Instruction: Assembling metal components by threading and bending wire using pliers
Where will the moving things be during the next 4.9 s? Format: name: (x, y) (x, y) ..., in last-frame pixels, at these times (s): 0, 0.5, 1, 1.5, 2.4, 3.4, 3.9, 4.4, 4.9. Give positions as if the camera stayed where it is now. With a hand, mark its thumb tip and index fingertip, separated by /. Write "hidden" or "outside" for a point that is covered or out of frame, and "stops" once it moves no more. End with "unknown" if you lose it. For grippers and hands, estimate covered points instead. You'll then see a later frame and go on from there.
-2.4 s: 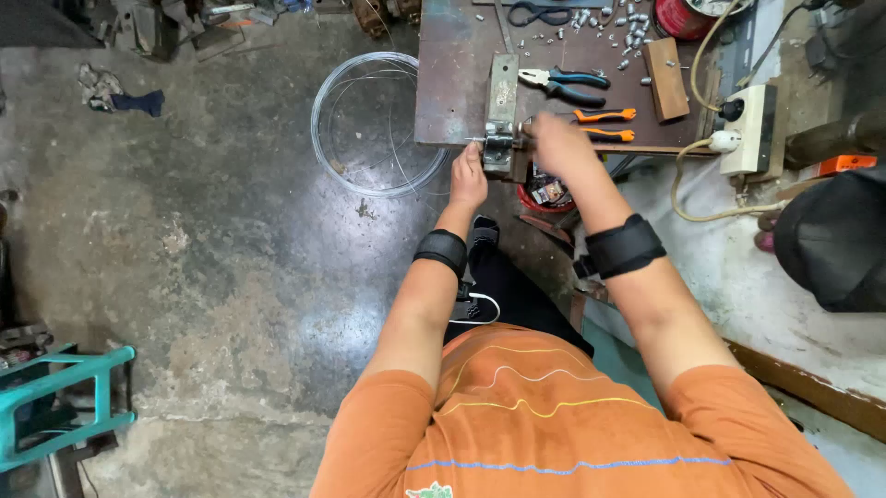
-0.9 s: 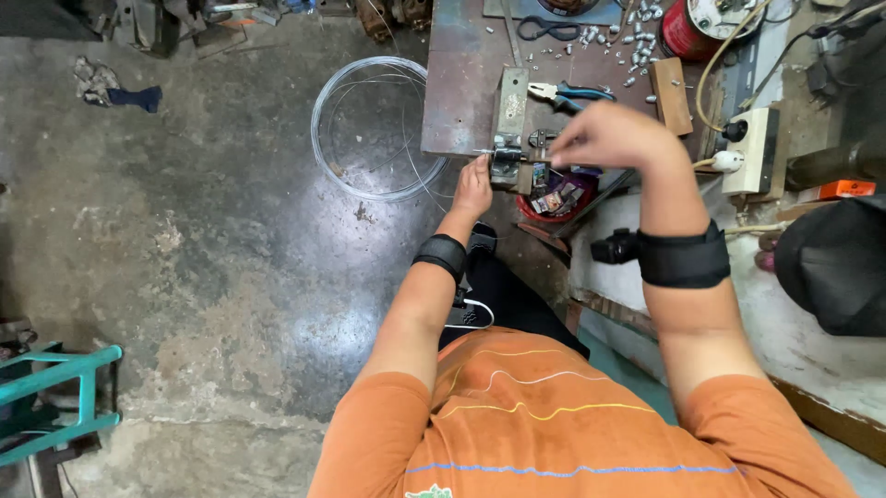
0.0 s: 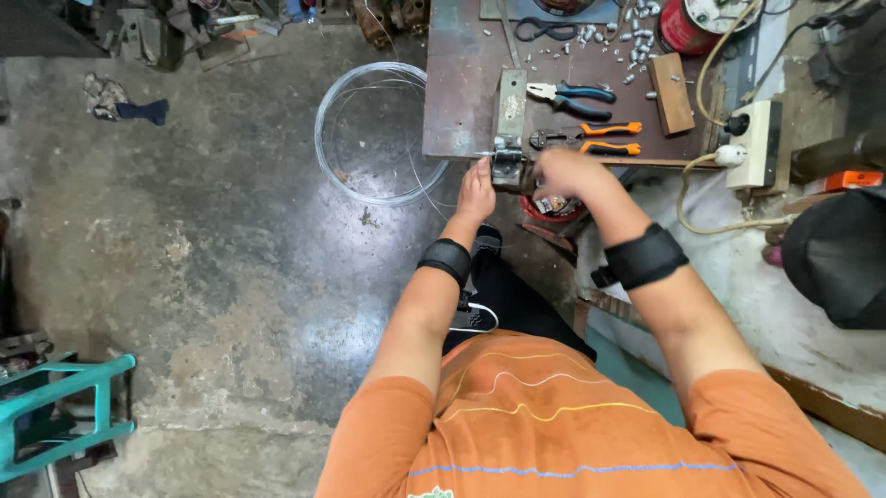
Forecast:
metal winding crank: (532, 165) (530, 135) (538, 135) (531, 157) (533, 137) (527, 128) (526, 145) (519, 170) (529, 131)
thin silver wire strand: (440, 209) (439, 209) (437, 208) (432, 201) (510, 250) (519, 231) (512, 247) (515, 218) (515, 238)
right hand: (540, 198)/(540, 181) (545, 122)/(538, 113) (548, 127)/(544, 113) (541, 180)/(542, 172) (544, 132)/(544, 120) (541, 104)/(542, 96) (532, 147)/(531, 141) (536, 203)/(530, 194) (545, 111)/(541, 101)

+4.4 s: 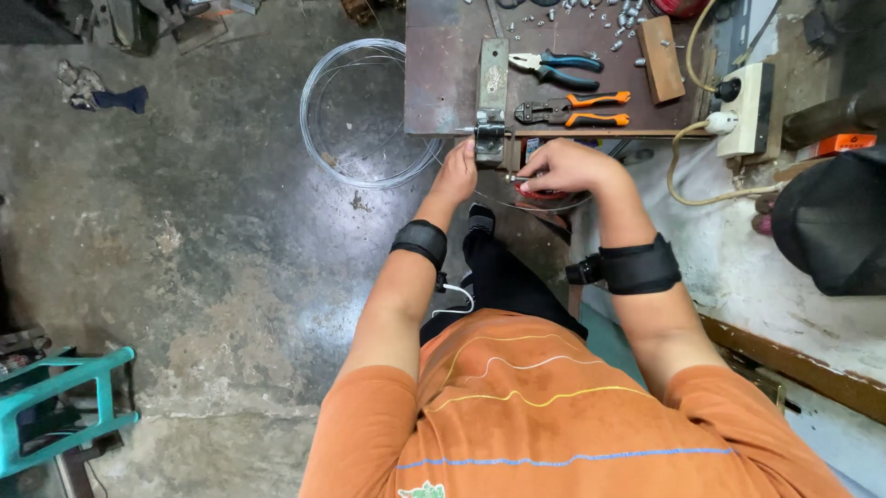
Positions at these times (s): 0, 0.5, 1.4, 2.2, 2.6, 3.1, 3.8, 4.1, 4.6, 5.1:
metal winding crank: (509, 155) (518, 113) (514, 123) (518, 159) (519, 115) (522, 127) (518, 114) (514, 159) (515, 129) (515, 156)
thin silver wire strand: (507, 203) (508, 224) (512, 234) (513, 234) (516, 227) stops
right hand: (527, 189)/(521, 179) (534, 92)/(530, 81) (528, 114)/(521, 104) (529, 187)/(521, 172) (531, 98)/(534, 85) (542, 129)/(537, 113) (534, 99)/(537, 84) (531, 203)/(528, 186) (528, 121)/(519, 114) (527, 191)/(523, 184)

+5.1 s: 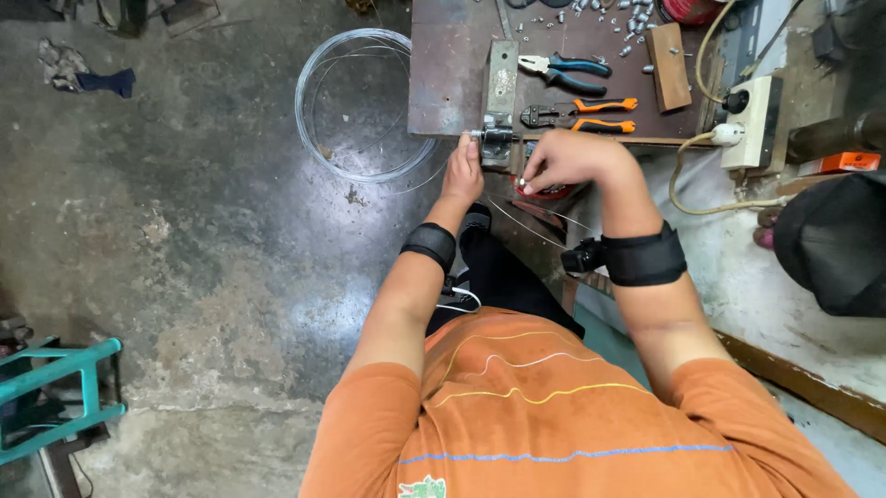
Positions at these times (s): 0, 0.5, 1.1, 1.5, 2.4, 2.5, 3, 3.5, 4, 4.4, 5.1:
metal winding crank: (521, 158) (538, 124) (534, 110) (525, 136) (530, 138) (529, 138) (519, 164) stops
orange-handled wire cutters: (576, 115) (576, 115) (576, 115) (576, 115) (576, 115) (576, 115) (581, 79) (581, 15) (577, 25) (569, 19) (570, 41)
thin silver wire strand: (521, 224) (524, 232) (504, 233) (481, 221) (341, 119) (305, 94) (323, 118) (340, 145) (329, 153) (324, 175) (326, 178)
small wound wire spring: (475, 134) (489, 137) (485, 124) (433, 126) (423, 113) (418, 108) (435, 71) (462, 49) (486, 39) (501, 38) (516, 57)
left hand: (473, 146)/(468, 132) (491, 134)/(491, 145) (485, 124)/(485, 139) (435, 125)/(435, 142) (425, 118)/(428, 110) (407, 109)/(429, 101) (437, 79)/(431, 72) (455, 60)/(454, 58) (476, 52)/(475, 51) (493, 60)/(491, 63) (505, 78)/(502, 75)
right hand: (531, 192)/(527, 185) (554, 108)/(558, 99) (544, 105)/(549, 97) (528, 145)/(532, 137) (538, 149)/(535, 138) (539, 150)/(538, 140) (563, 114)/(583, 87) (565, 146)/(579, 110) (573, 144)/(585, 113) (574, 119)/(558, 113) (571, 126)/(550, 111)

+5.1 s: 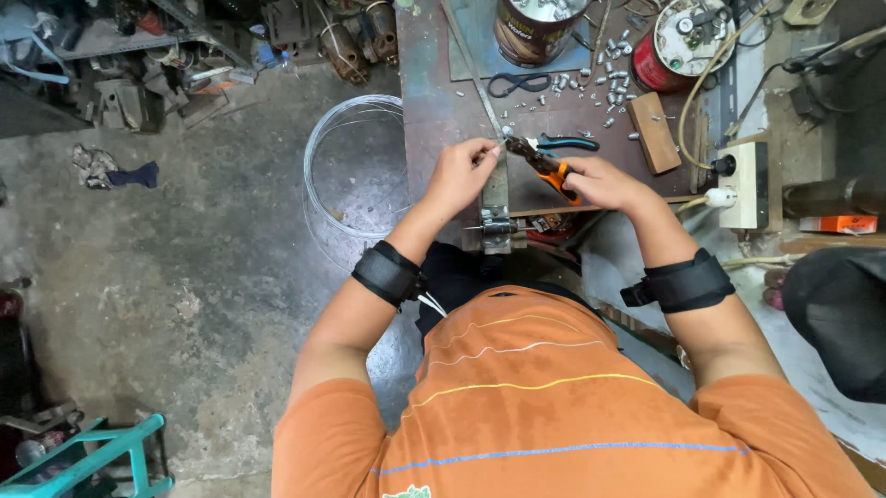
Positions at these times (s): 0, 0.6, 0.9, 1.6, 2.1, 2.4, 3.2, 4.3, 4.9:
metal winding crank: (522, 231) (522, 231) (522, 231) (522, 231) (522, 231) (522, 231) (522, 231) (511, 186) (514, 183)
orange-handled wire cutters: (545, 166) (545, 166) (543, 164) (590, 119) (590, 113) (572, 126) (569, 163) (550, 219) (550, 219)
thin silver wire strand: (332, 263) (327, 243) (327, 243) (333, 227) (331, 227) (331, 233) (286, 229) (418, 265) (418, 261)
left hand: (497, 152)/(495, 147) (501, 162)/(499, 159) (502, 159)/(501, 156) (491, 161)/(488, 155) (483, 168)/(475, 163) (478, 181)/(474, 183) (459, 215)/(453, 217) (477, 203)/(474, 218) (480, 204)/(479, 215)
right hand: (568, 185)/(547, 170) (539, 188)/(541, 185) (529, 189)/(549, 186) (583, 140)/(603, 147) (588, 143)/(611, 135) (553, 174)/(586, 146) (531, 185)/(544, 166) (518, 164)/(522, 169) (519, 158)/(523, 160)

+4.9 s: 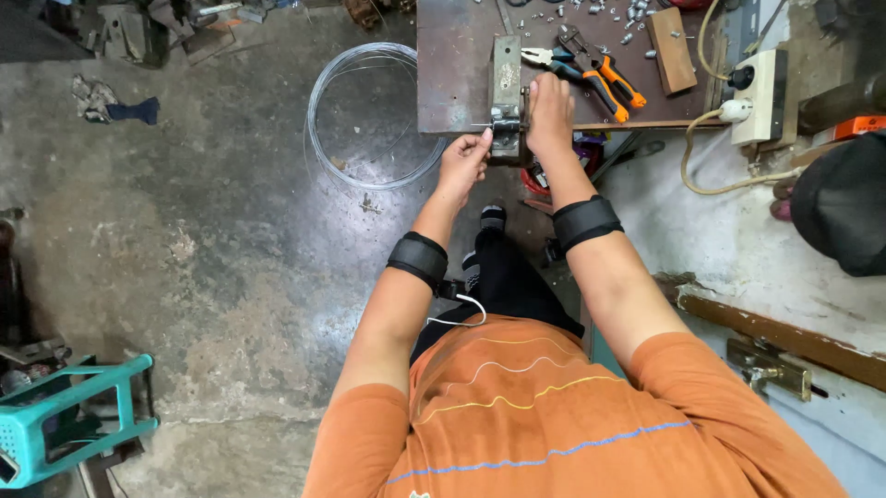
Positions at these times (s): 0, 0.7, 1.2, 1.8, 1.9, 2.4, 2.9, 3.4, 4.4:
metal winding crank: (525, 111) (520, 151) (526, 112) (522, 146) (525, 128) (517, 158) (518, 144) (519, 110) (521, 158)
left hand: (488, 132)/(487, 147) (481, 133)/(486, 142) (479, 136)/(483, 143) (476, 134)/(482, 140) stops
right hand: (531, 84)/(535, 87) (524, 170)/(523, 171) (542, 92)/(546, 80) (540, 172)/(535, 161) (543, 134)/(537, 122) (534, 194)/(526, 178) (524, 155)/(524, 138) (529, 100)/(531, 94) (538, 178)/(535, 165)

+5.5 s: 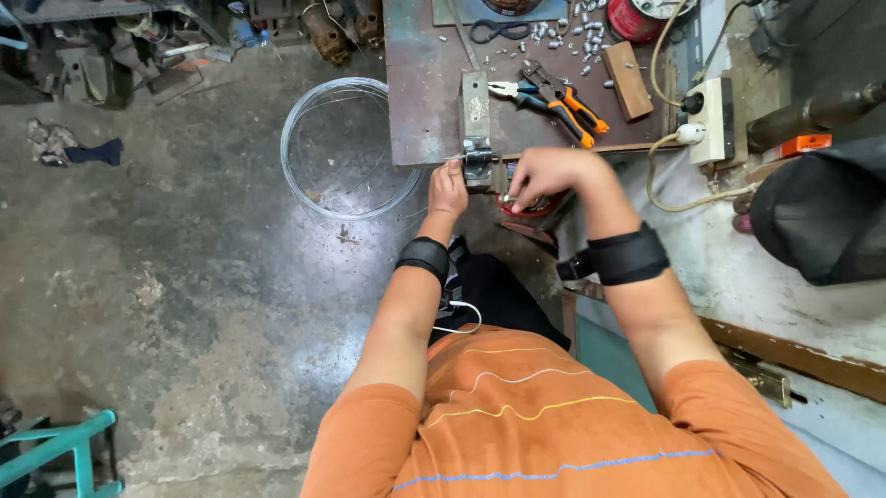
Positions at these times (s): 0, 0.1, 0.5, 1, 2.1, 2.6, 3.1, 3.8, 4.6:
metal winding crank: (503, 177) (508, 166) (499, 175) (496, 148) (499, 162) (495, 190) (493, 146) (496, 145) (501, 181)
left hand: (455, 160)/(460, 162) (456, 161)/(463, 164) (456, 159)/(461, 160) (454, 158)/(461, 160) (451, 177)/(446, 161) stops
right hand: (521, 212)/(517, 199) (524, 179)/(519, 170) (508, 203)/(509, 188) (506, 140)/(502, 139) (514, 169)/(500, 164) (516, 212)/(510, 217) (506, 124)/(497, 118) (509, 136)/(504, 126) (514, 214)/(509, 192)

